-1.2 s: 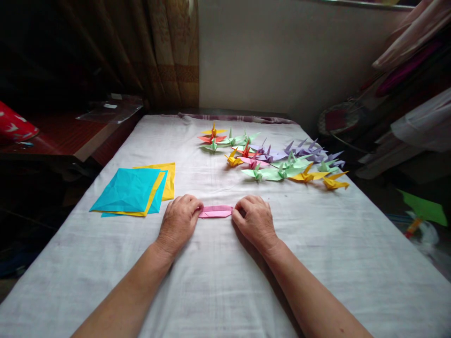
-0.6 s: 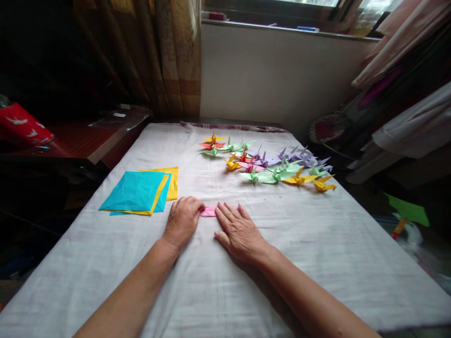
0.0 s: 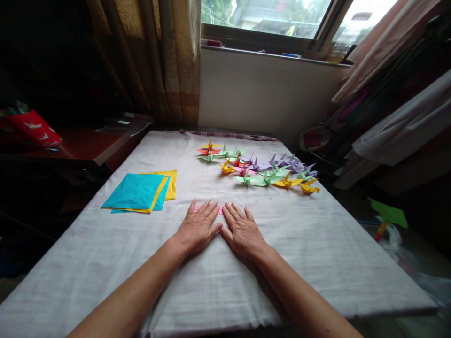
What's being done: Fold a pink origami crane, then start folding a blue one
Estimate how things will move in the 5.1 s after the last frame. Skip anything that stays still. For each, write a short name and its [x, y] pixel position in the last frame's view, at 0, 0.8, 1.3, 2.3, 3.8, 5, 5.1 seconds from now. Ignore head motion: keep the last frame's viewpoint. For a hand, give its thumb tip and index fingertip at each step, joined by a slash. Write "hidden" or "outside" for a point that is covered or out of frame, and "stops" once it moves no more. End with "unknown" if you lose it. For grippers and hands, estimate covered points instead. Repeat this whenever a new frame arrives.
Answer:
pink origami paper being folded: [219, 209] [209, 210] [201, 210] [211, 213] stops
left hand: [221, 224]/[221, 209] [197, 227]/[199, 211] [195, 224]/[201, 212] [204, 215]/[209, 211] [208, 207]/[208, 211] [208, 208]/[210, 207] [209, 208]/[211, 208]
right hand: [220, 226]/[221, 208] [220, 227]/[222, 208] [203, 223]/[203, 207] [220, 223]/[213, 222] [221, 211]/[214, 207] [218, 216]/[212, 210] [218, 215]/[212, 210]

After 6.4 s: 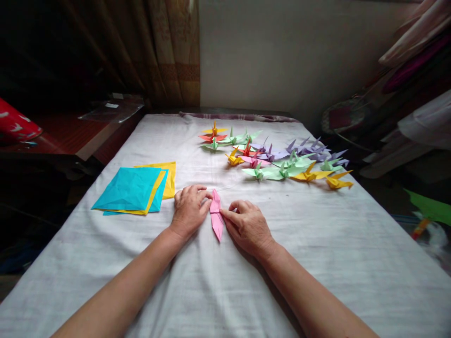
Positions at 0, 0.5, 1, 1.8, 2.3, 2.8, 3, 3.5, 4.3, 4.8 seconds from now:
pink origami paper being folded: [216, 214] [218, 214] [218, 215] [215, 213] [212, 209] [219, 218] [221, 218] [221, 218] [222, 206] [223, 205]
left hand: [209, 201]/[212, 201] [214, 210]/[216, 204] [214, 209]/[217, 205] [212, 210]/[215, 207] [211, 208]/[212, 209] [220, 216]/[218, 213] [210, 215]/[217, 211] [215, 218]/[225, 212] [218, 210]/[219, 210] [219, 208]/[218, 208]
right hand: [225, 217]/[218, 212] [228, 216]/[221, 212] [228, 216]/[219, 205] [226, 220]/[223, 197] [226, 220]/[221, 196] [227, 211]/[235, 186] [229, 209]/[233, 185] [232, 220]/[221, 213] [227, 211]/[227, 215] [236, 212]/[223, 207]

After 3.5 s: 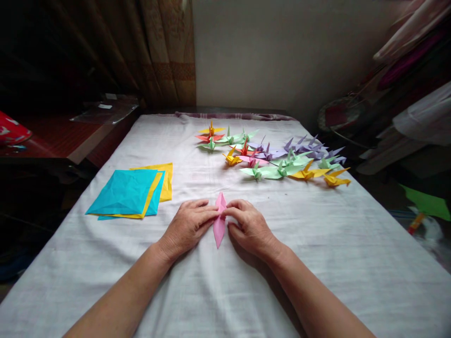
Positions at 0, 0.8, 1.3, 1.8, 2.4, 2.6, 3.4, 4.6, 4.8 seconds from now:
pink origami paper being folded: [220, 220] [221, 207] [222, 206] [221, 206] [221, 205] [221, 203] [221, 204] [223, 210] [223, 210]
left hand: [213, 220]/[224, 214] [216, 212]/[217, 212] [217, 210]/[216, 209] [212, 218]/[224, 212] [205, 224]/[225, 215] [204, 224]/[225, 215] [209, 222]/[224, 215] [212, 217]/[220, 216] [211, 217]/[219, 213]
right hand: [231, 221]/[219, 215] [226, 212]/[225, 216] [235, 213]/[221, 208] [230, 211]/[221, 207] [235, 215]/[222, 211] [231, 219]/[222, 217] [228, 219]/[220, 217] [221, 221]/[230, 219] [226, 220]/[229, 217]

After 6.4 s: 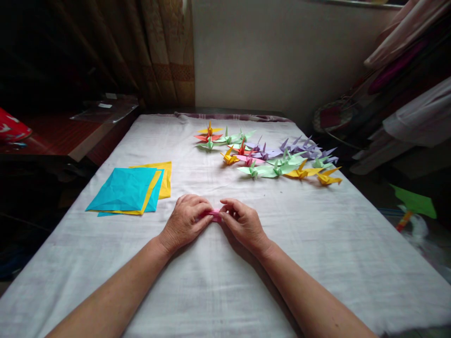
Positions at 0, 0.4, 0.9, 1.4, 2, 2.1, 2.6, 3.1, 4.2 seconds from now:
pink origami paper being folded: [216, 216] [212, 206] [214, 210] [212, 212] [217, 212] [219, 209] stops
left hand: [214, 215]/[214, 213] [213, 207]/[210, 209] [218, 215]/[216, 210] [216, 212]/[210, 215] [208, 213]/[211, 203] [207, 213]/[213, 205] [223, 233]/[225, 211] [223, 233]/[224, 211] [204, 222]/[213, 210]
right hand: [221, 212]/[219, 203] [219, 214]/[218, 205] [218, 214]/[218, 213] [220, 212]/[219, 217] [227, 207]/[226, 203] [230, 205]/[229, 203] [228, 209]/[224, 203] [224, 222]/[224, 202] [225, 223]/[226, 203]

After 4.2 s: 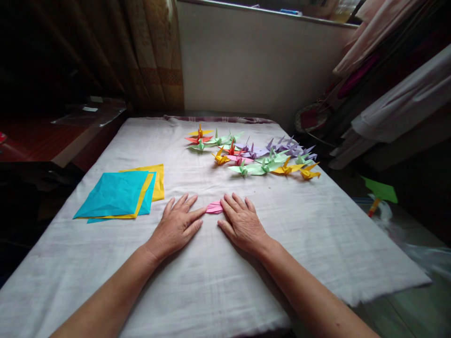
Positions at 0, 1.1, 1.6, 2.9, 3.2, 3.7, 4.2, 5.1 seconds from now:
pink origami paper being folded: [215, 207] [210, 209] [214, 207] [211, 223] stops
left hand: [199, 221]/[207, 209] [198, 220]/[205, 210] [199, 219]/[205, 205] [205, 223]/[211, 218] [206, 214]/[207, 216] [205, 210]/[204, 215] [205, 211]/[203, 212] [206, 218]/[214, 214]
right hand: [219, 220]/[219, 201] [215, 212]/[214, 210] [220, 209]/[218, 210] [214, 215]/[212, 218] [213, 210]/[213, 212] [219, 211]/[212, 207] [219, 222]/[209, 214] [224, 222]/[213, 216]

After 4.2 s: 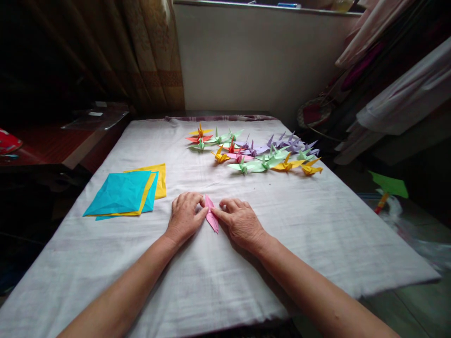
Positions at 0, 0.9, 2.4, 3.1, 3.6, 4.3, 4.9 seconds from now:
pink origami paper being folded: [211, 214] [212, 215] [206, 205] [203, 211] [207, 211] [204, 217] [205, 212]
left hand: [206, 208]/[204, 209] [207, 214]/[214, 210] [206, 212]/[208, 210] [204, 208]/[206, 209] [205, 213]/[209, 211] [206, 208]/[203, 216] [207, 211]/[208, 211]
right hand: [220, 218]/[210, 210] [225, 217]/[214, 212] [209, 210]/[209, 203] [214, 210]/[208, 211] [213, 211]/[208, 209] [213, 214]/[203, 217] [206, 212]/[205, 215]

